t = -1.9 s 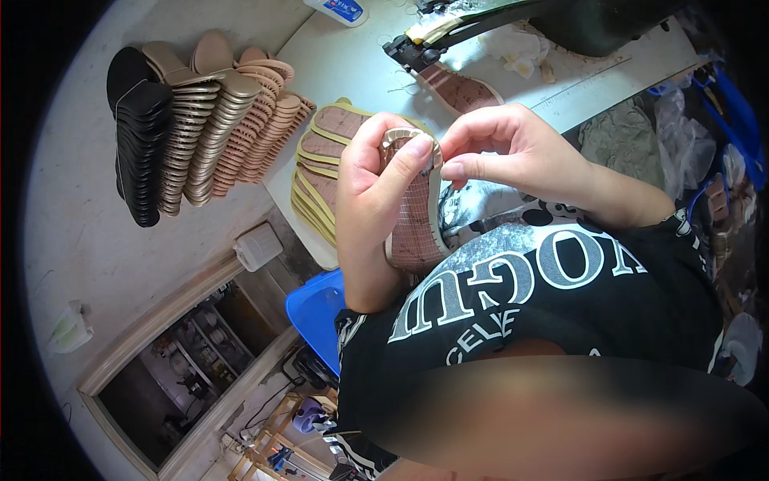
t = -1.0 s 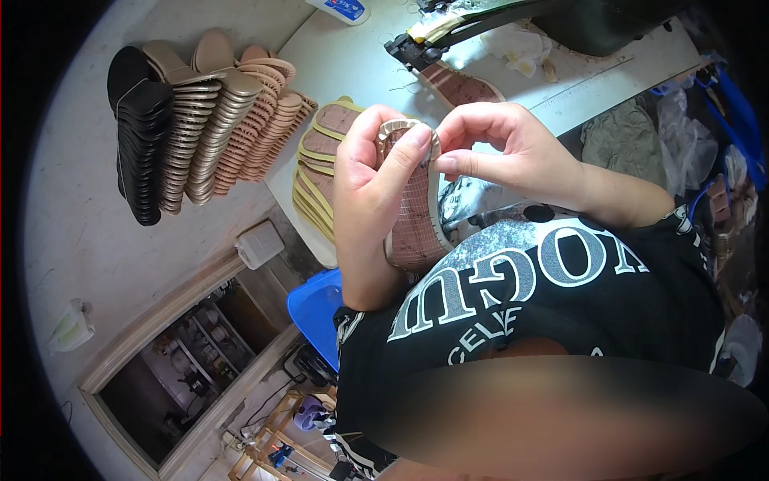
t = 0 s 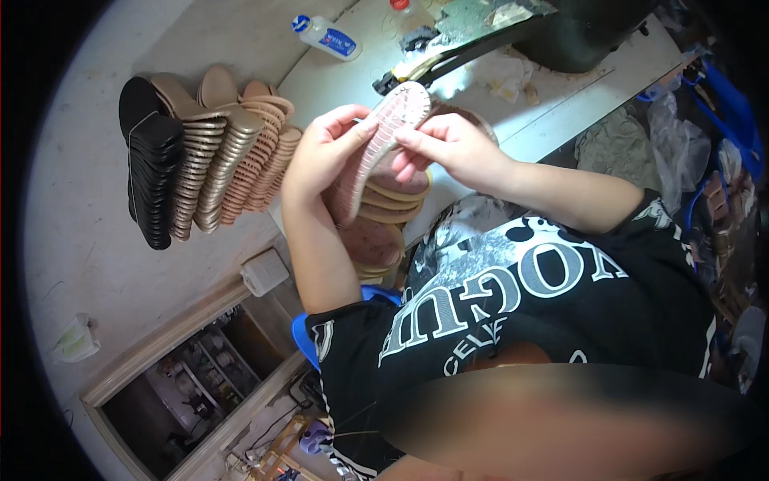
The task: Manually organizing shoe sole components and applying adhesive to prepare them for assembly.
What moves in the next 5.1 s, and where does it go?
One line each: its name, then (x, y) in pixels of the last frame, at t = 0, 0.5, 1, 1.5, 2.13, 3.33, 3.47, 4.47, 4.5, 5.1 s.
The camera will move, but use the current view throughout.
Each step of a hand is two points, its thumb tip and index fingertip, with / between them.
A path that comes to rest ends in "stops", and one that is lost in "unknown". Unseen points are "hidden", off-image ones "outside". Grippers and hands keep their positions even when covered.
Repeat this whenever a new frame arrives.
pink insole with beige folded edge: (375, 150) (363, 123) (436, 103) (412, 133) (431, 150) stops
pink insole with yellowish edge trim: (396, 180) (396, 180) (396, 180) (396, 180) (347, 171) (365, 117) (378, 117) (402, 115) (402, 115) (414, 96)
left hand: (372, 123)/(380, 121) (373, 83)/(371, 93) (392, 72)/(397, 97) (355, 170)/(335, 178) (367, 181)/(358, 194) (377, 167)/(362, 181) (374, 159)/(364, 172) (401, 89)/(389, 76) (401, 87)/(382, 73) (392, 56)/(379, 56)
right hand: (400, 133)/(395, 155) (394, 78)/(387, 106) (461, 114)/(445, 120) (433, 155)/(444, 135) (431, 112)/(413, 115) (516, 60)/(506, 68) (504, 87)/(483, 77) (424, 114)/(428, 125) (423, 113)/(426, 123) (452, 123)/(438, 125)

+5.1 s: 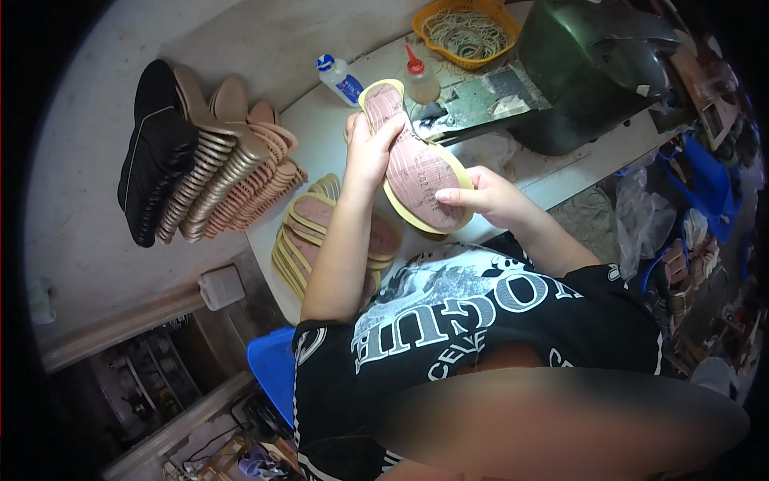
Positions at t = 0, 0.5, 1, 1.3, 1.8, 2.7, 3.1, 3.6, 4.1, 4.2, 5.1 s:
pink insole with yellowish edge trim: (411, 162) (414, 152) (406, 148) (404, 150) (390, 142) (373, 158) (405, 193) (429, 184) (416, 163) (414, 159) (394, 134)
left hand: (399, 119)/(386, 113) (398, 107)/(384, 107) (384, 98)/(359, 100) (401, 140)/(400, 107) (394, 133)/(385, 122) (389, 133)/(374, 136) (405, 143)/(399, 165) (413, 149)/(399, 172) (397, 130)/(381, 150) (393, 123)/(377, 143) (407, 123)/(392, 123)
right hand: (440, 194)/(426, 192) (447, 187)/(433, 188) (434, 180)/(418, 187) (423, 166)/(409, 173) (418, 143)/(400, 157) (416, 128)/(404, 143) (421, 142)/(413, 153) (431, 172)/(424, 176) (444, 218)/(435, 222) (440, 207)/(430, 214) (419, 143)/(404, 158)

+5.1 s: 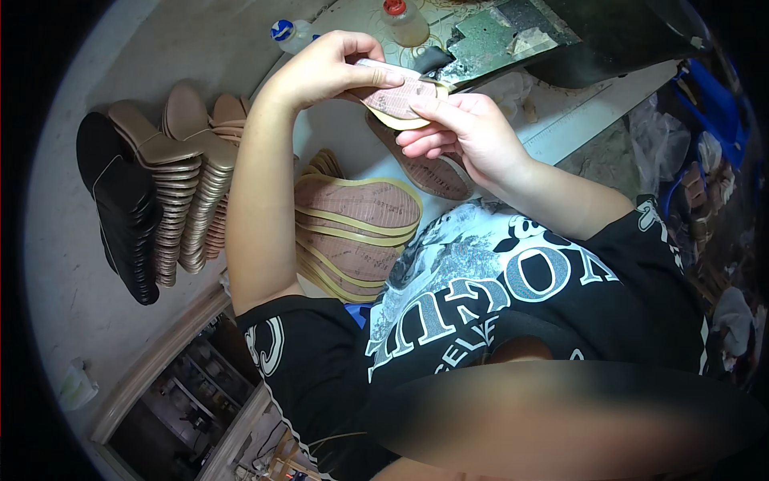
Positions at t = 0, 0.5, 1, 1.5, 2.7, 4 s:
pink insole with yellowish edge trim: (384, 94) (359, 140) (395, 179) (456, 146) (395, 155) (395, 155)
left hand: (399, 77)/(379, 80) (393, 90)/(379, 103) (398, 94)/(389, 115) (390, 84)/(383, 117) (377, 217)/(358, 186) (434, 240)/(403, 232)
right hand: (420, 101)/(404, 120) (424, 83)/(406, 104) (423, 77)/(406, 94) (489, 161)/(471, 166) (391, 188)/(371, 160) (392, 233)/(388, 237)

